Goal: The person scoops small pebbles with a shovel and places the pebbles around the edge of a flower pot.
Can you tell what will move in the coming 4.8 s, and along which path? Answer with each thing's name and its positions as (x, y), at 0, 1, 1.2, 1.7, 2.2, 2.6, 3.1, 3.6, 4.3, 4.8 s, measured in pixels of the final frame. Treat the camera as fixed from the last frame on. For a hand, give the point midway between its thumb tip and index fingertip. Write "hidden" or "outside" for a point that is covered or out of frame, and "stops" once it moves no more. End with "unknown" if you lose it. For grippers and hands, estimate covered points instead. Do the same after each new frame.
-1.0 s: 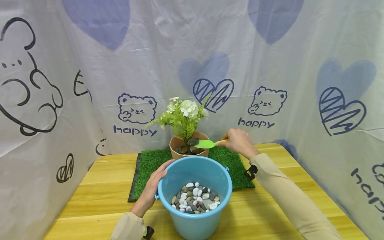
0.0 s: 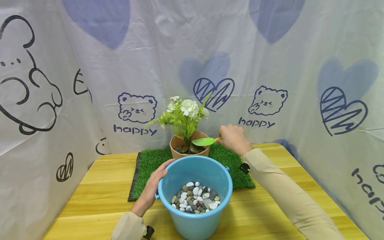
green toy shovel with yellow handle: (214, 141) (218, 141) (218, 142) (219, 147) (222, 151) (230, 161) (234, 171) (238, 180) (243, 192) (244, 194)
right hand: (215, 142) (219, 141) (219, 143) (220, 152) (221, 156) (228, 165) (232, 175) (235, 185) (241, 197) (242, 199)

